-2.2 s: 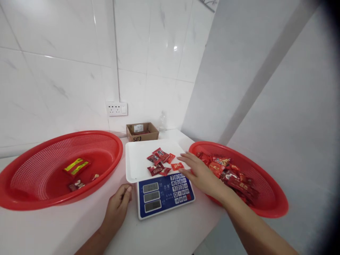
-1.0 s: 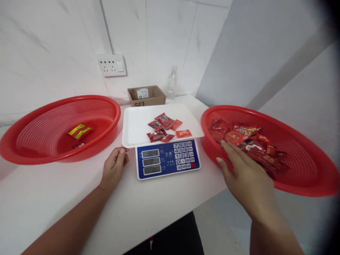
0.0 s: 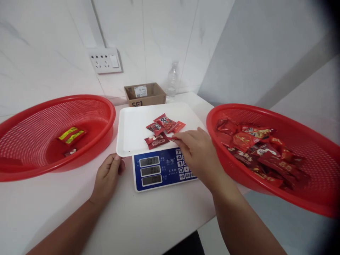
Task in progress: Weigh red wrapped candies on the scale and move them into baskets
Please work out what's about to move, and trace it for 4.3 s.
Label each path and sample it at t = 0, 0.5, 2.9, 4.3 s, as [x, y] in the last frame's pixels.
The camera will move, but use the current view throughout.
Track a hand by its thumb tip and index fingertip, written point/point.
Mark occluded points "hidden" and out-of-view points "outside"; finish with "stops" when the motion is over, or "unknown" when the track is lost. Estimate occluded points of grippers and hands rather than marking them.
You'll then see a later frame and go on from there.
bunch of red wrapped candies: [163, 130] [163, 130] [163, 130] [171, 126]
left hand: [119, 156]/[122, 167] [114, 161]/[122, 164] [68, 133]/[63, 117] [176, 133]/[171, 115]
right hand: [178, 139]/[171, 138] [193, 167]/[192, 159] [179, 192]/[179, 198] [179, 190]/[178, 195]

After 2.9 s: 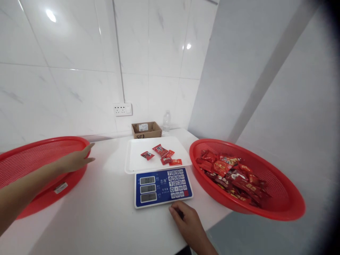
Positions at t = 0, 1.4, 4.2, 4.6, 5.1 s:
red candy with yellow print: hidden hidden hidden [202, 141] [146, 149]
red candy with round emblem: hidden hidden hidden [208, 154] [156, 155]
left hand: [95, 155]/[93, 144] [169, 158]/[166, 146] [139, 171]/[141, 160] [138, 170]/[140, 158] [135, 168]/[138, 157]
right hand: [171, 208]/[172, 215] [171, 206]/[171, 214] [211, 173]/[204, 169] [209, 146]/[208, 143] [164, 144]/[163, 139]

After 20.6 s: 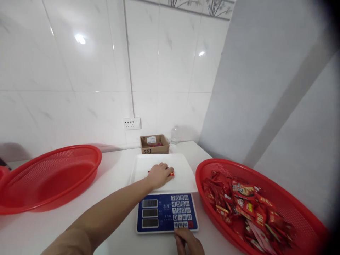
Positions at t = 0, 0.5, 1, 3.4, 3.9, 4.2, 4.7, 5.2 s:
red candy with yellow print: [150, 156] [152, 149] hidden hidden hidden hidden hidden hidden
handful of red candy packets: hidden hidden hidden hidden hidden [247, 202] [242, 193] [226, 173]
left hand: [174, 176]/[173, 171] [151, 149]/[151, 146] [83, 165]/[80, 163] [149, 187]/[150, 175] [144, 185]/[145, 172] stops

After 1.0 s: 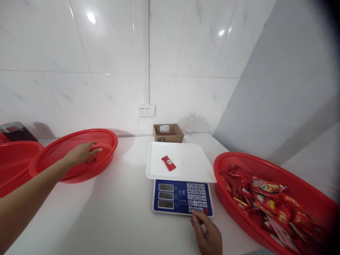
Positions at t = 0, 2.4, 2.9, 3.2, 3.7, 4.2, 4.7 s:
handful of red candy packets: hidden hidden hidden [270, 199] [267, 189] [253, 167] [183, 158]
left hand: [103, 147]/[100, 145] [168, 173]/[168, 162] [163, 170]/[163, 159] [164, 171]/[164, 160] [163, 171]/[164, 160] stops
right hand: [194, 218]/[191, 213] [253, 208]/[248, 203] unknown

